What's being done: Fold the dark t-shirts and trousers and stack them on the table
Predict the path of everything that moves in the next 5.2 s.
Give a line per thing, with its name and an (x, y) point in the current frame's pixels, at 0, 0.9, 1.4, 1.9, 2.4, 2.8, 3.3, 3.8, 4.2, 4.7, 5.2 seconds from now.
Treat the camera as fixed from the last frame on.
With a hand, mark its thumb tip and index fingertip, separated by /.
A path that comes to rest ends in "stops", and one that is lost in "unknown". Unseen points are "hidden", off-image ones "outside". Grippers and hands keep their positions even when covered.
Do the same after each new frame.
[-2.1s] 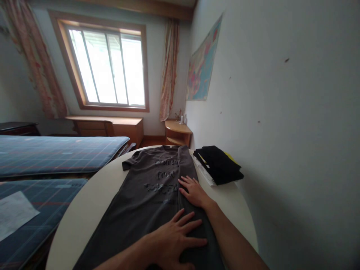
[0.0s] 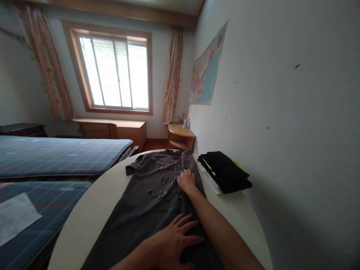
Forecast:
dark grey printed t-shirt: (165, 197) (167, 199) (172, 210) (168, 208) stops
left hand: outside/(208, 242) outside/(214, 243) outside/(247, 267) (139, 184)/(140, 172) (122, 174)/(122, 171) (123, 171)/(125, 166) (137, 179)/(133, 171) (116, 179)/(109, 172) (119, 180)/(118, 176) (139, 170)/(148, 159) (144, 186)/(148, 175)
right hand: (179, 177)/(180, 175) (177, 181)/(180, 175) (187, 191)/(186, 183) (183, 181)/(185, 178) (184, 183)/(185, 181) stops

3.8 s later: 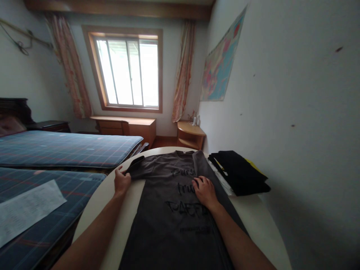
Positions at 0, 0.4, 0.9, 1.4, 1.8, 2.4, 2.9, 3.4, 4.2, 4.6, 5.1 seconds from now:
dark grey printed t-shirt: (177, 205) (176, 205) (178, 205) (178, 204) (177, 203) (173, 199) (173, 197) (174, 198) (181, 197) (191, 199) (193, 200)
left hand: (128, 173)/(122, 166) (131, 174)/(129, 170) (149, 165)/(158, 155) (154, 182)/(158, 171) (149, 180)/(153, 176) (150, 180)/(154, 178) (149, 177)/(150, 175) (150, 176)/(151, 175) (165, 177)/(160, 175) (180, 199)/(184, 184) (179, 208)/(183, 194)
right hand: (194, 181)/(194, 179) (194, 182)/(194, 179) (194, 182)/(194, 179) (193, 183)/(194, 179) (178, 169)/(179, 165) (167, 159)/(164, 157) (157, 159)/(155, 153) (155, 165)/(158, 160) (161, 162)/(160, 159) (187, 168)/(187, 163) (187, 193)/(190, 180)

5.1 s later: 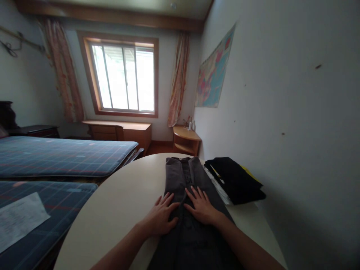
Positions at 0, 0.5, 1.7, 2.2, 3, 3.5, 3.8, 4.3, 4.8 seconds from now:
dark grey printed t-shirt: (190, 211) (177, 199) (181, 201) (181, 202) (184, 201) stops
left hand: (175, 221)/(180, 205) (163, 200)/(160, 199) (166, 211)/(175, 204) (175, 209)/(180, 211) (180, 218)/(185, 217) (181, 222)/(186, 226) (179, 226)/(187, 227) (184, 233)/(191, 232) (197, 260)/(200, 259)
right hand: (184, 204)/(186, 189) (172, 187)/(177, 176) (178, 234)/(172, 233) (179, 234)/(183, 235) (187, 224)/(190, 222) (194, 223)/(188, 221) (191, 226)/(187, 222) (199, 229)/(194, 231) (194, 219)/(186, 219)

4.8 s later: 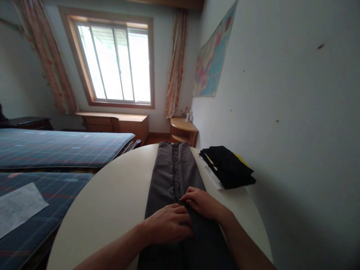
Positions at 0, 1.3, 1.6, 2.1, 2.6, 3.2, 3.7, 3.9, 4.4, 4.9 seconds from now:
dark grey printed t-shirt: (178, 187) (178, 186) (178, 186) (178, 188) (178, 188) (178, 189) (178, 191) stops
left hand: (188, 236)/(191, 235) (174, 230)/(181, 233) (178, 235)/(186, 233) (184, 260)/(187, 256) (191, 269)/(188, 264) (191, 265)/(189, 259) (188, 264)/(188, 260) (191, 263)/(194, 265) (175, 208)/(185, 208) (172, 210)/(179, 211)
right hand: (187, 202)/(180, 202) (179, 195)/(172, 192) (179, 200)/(174, 195) (185, 206)/(176, 204) (186, 200)/(176, 201) (185, 199)/(175, 187) (183, 205)/(178, 200) (182, 201)/(179, 203) (178, 185)/(174, 177) (174, 176)/(176, 176)

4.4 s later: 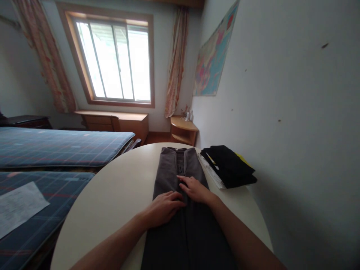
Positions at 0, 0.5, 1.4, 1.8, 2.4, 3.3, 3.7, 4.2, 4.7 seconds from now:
left hand: (178, 208)/(187, 208) (175, 210)/(181, 210) (180, 225)/(194, 209) (180, 226)/(189, 212) (181, 221)/(193, 206) unknown
right hand: (180, 185)/(176, 177) (176, 176)/(177, 175) (186, 175)/(184, 173) (185, 176)/(183, 170) (185, 170)/(184, 165) (184, 158)/(188, 155) (181, 155)/(185, 155) (177, 154)/(176, 153) (177, 157)/(174, 155)

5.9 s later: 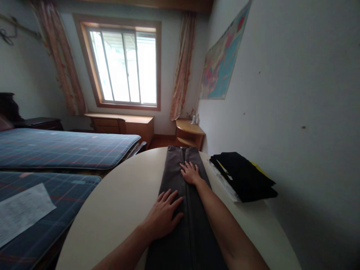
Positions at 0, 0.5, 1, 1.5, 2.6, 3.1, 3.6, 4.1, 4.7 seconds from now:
dark grey printed t-shirt: (186, 189) (187, 190) (188, 198) (189, 201) (190, 206) (190, 209) (189, 192) (188, 186) (188, 189)
left hand: (182, 215)/(184, 199) (183, 222)/(186, 200) (184, 222)/(187, 206) (187, 259)/(191, 223) (176, 255)/(179, 230) (174, 240)/(175, 228) (175, 188)/(174, 181) (173, 191)/(172, 181) (170, 225)/(176, 219)
right hand: (181, 170)/(181, 164) (190, 186)/(193, 176) (199, 247)/(200, 215) outside (190, 254)/(194, 262) outside (217, 195)/(215, 181) (211, 201)/(207, 194) (214, 233)/(202, 222)

